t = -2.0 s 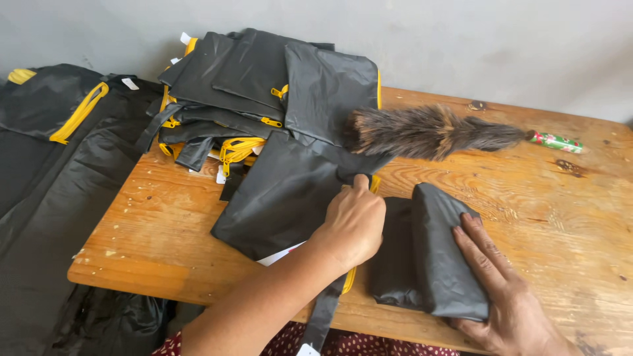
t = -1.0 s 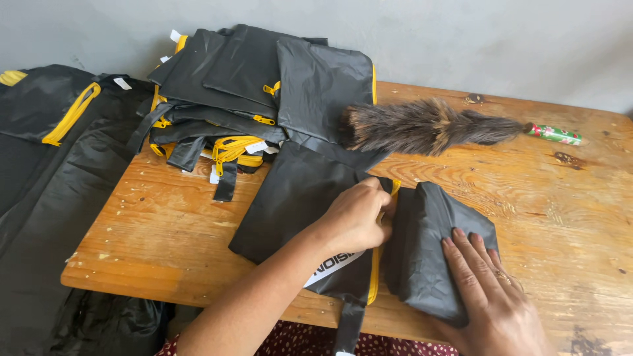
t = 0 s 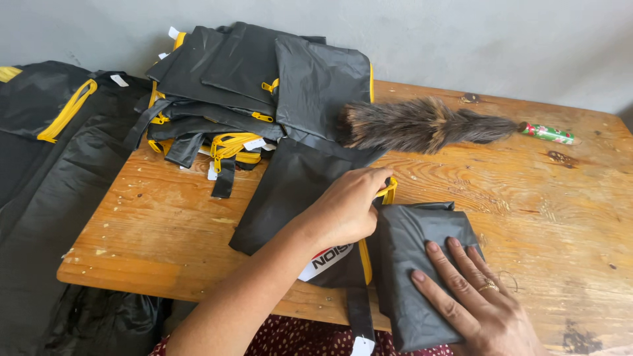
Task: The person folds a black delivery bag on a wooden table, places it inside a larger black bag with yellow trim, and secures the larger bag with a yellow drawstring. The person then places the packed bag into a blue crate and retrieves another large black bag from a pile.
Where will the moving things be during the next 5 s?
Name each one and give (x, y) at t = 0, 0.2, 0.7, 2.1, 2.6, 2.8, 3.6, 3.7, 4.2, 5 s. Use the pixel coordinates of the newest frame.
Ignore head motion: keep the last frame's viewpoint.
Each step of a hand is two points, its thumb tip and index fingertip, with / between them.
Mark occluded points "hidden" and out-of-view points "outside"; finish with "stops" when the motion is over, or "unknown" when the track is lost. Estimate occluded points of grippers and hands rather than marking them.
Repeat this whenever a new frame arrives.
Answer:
black VISION pouch with yellow zipper: (305, 203) (304, 203) (307, 196) (361, 165) (380, 160) (380, 160) (386, 162) (385, 165) (386, 160) (387, 145)
folded black bag: (430, 272) (427, 272) (425, 269) (431, 266) (440, 266) (440, 265) (452, 258) (455, 259) (455, 254) (440, 256)
left hand: (363, 205)/(394, 170) (360, 205)/(395, 180) (376, 212)/(411, 193) (351, 272)/(346, 253) (362, 267)/(378, 239) (361, 268)/(375, 243) (382, 264)/(386, 247) (384, 266)/(389, 250) (388, 257)/(395, 240) (390, 230)/(387, 219)
right hand: (434, 349)/(418, 275) (430, 354)/(410, 276) (411, 344)/(400, 272) (391, 290)/(391, 215) (404, 277)/(409, 218) (406, 277)/(410, 218) (398, 297)/(412, 223) (404, 297)/(413, 223) (420, 280)/(432, 224) (419, 282)/(435, 225)

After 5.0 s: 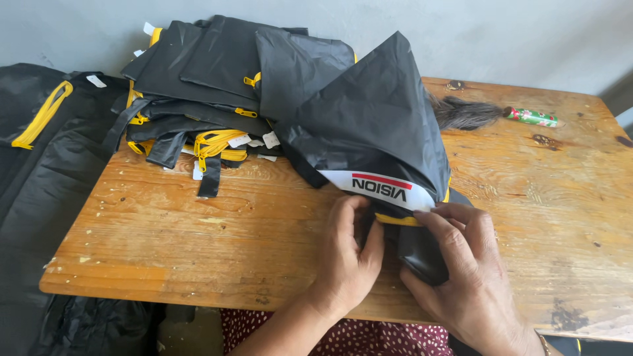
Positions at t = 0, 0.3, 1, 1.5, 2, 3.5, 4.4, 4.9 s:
black VISION pouch with yellow zipper: (371, 133) (370, 132) (382, 130) (388, 140) (375, 141) (368, 138) (459, 94) (512, 95)
folded black bag: (427, 242) (427, 244) (433, 249) (434, 254) (431, 248) (460, 208) (435, 232) (414, 203)
left hand: (377, 219)/(374, 209) (375, 221)/(378, 217) (385, 233)/(390, 220) (413, 253)/(409, 242) (420, 251)/(402, 230) (414, 255)/(407, 257) (424, 209)/(419, 167) (426, 193)/(423, 152)
right hand: (408, 269)/(422, 212) (410, 269)/(426, 215) (416, 264)/(440, 215) (411, 256)/(445, 217) (410, 253)/(435, 213) (410, 249)/(424, 216) (479, 212)/(542, 134) (449, 194)/(470, 149)

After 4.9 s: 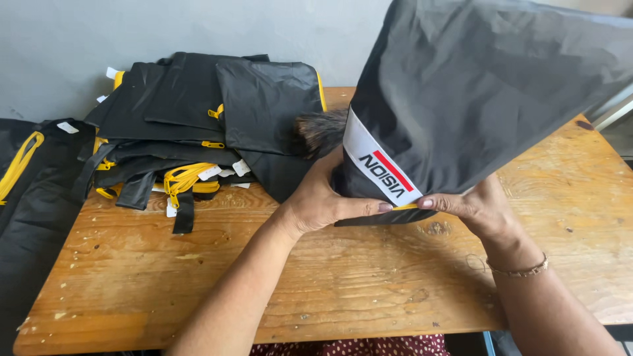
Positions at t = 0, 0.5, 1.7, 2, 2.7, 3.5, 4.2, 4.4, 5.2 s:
black VISION pouch with yellow zipper: (455, 104) (429, 119) (377, 101) (392, 103) (417, 122) (395, 131) (375, 159) (378, 162) (389, 181)
folded black bag: (381, 217) (398, 218) (391, 210) (402, 216) (384, 228) (396, 224) (389, 230) (393, 230) (409, 233)
left hand: (386, 208)/(379, 168) (383, 226)/(367, 184) (389, 197)/(343, 171) (399, 204)/(349, 168) (388, 215)/(363, 182) (380, 202)/(353, 179) (371, 259)/(355, 176) (373, 247)/(359, 185) (377, 233)/(356, 229)
right hand: (415, 202)/(430, 156) (406, 207)/(405, 161) (396, 217)/(410, 160) (397, 222)/(411, 167) (410, 218)/(438, 151) (422, 204)/(421, 186) (401, 259)/(394, 187) (408, 249)/(398, 196) (418, 223)/(422, 202)

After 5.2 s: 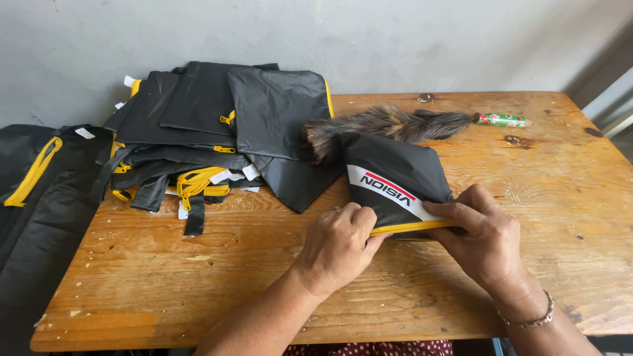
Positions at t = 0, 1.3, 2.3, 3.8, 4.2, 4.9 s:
black VISION pouch with yellow zipper: (396, 184) (380, 202) (383, 205) (375, 220) (378, 221) (386, 229)
left hand: (384, 235)/(363, 231) (370, 280)/(368, 283) (350, 276)/(342, 279) (410, 260)/(440, 225) (417, 245)/(436, 224) (401, 278)/(403, 265)
right hand: (425, 226)/(428, 205) (404, 259)/(386, 207) (387, 245)/(357, 212) (428, 289)/(450, 289) (423, 296)/(446, 301) (383, 238)/(377, 189)

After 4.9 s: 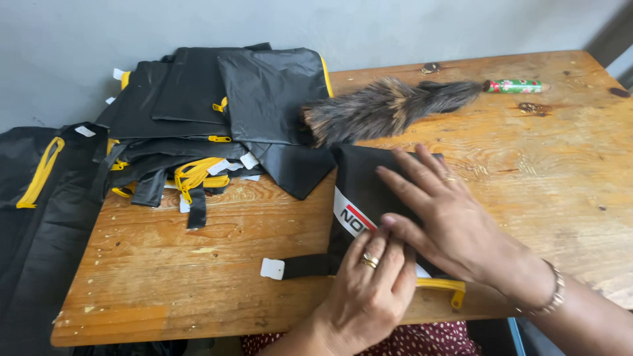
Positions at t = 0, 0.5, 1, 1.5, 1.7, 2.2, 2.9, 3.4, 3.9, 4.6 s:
black VISION pouch with yellow zipper: (391, 213) (381, 219) (379, 217) (385, 223) (385, 228) (379, 224) (387, 223) (383, 221) (380, 223) (378, 220)
left hand: (407, 264)/(409, 250) (390, 275)/(392, 269) (356, 288)/(346, 225) (339, 289)/(338, 247) (338, 294)/(335, 248) (348, 276)/(353, 280) (343, 304)/(333, 281) (346, 295)/(342, 301) (334, 298)/(330, 291) (390, 279)/(391, 293)
right hand: (388, 221)/(379, 170) (350, 232)/(336, 182) (377, 259)/(364, 194) (426, 278)/(398, 226) (417, 300)/(399, 232) (398, 302)/(390, 254) (355, 291)/(345, 228) (370, 257)/(353, 233) (376, 288)/(350, 231) (421, 276)/(412, 261)

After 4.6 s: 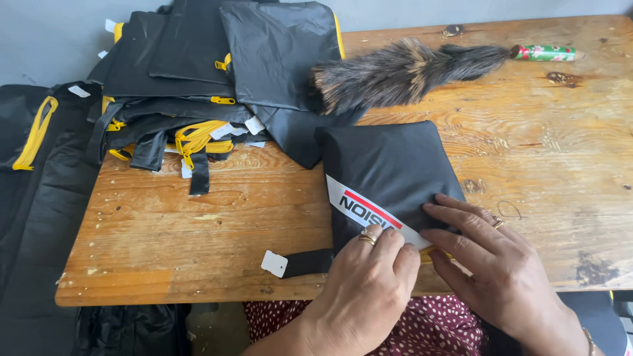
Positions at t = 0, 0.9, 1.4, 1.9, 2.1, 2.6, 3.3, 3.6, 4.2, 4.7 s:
black VISION pouch with yellow zipper: (392, 193) (389, 192) (387, 187) (410, 197) (419, 211) (474, 183) (461, 148) (447, 145) (436, 139) (446, 118)
left hand: (402, 253)/(403, 268) (405, 246)/(406, 256) (404, 235)/(406, 256) (401, 241)/(388, 203) (424, 250)/(402, 218) (440, 195)/(435, 117) (436, 171)/(420, 124) (427, 134)/(426, 102) (399, 116)/(398, 108) (433, 79)/(438, 64)
right hand: (434, 252)/(426, 236) (420, 256)/(420, 242) (440, 241)/(434, 192) (480, 221)/(480, 179) (517, 199)/(496, 174) (469, 83)/(436, 85) (428, 153)/(427, 125) (442, 123)/(442, 119) (443, 126)/(433, 102) (457, 93)/(460, 54)

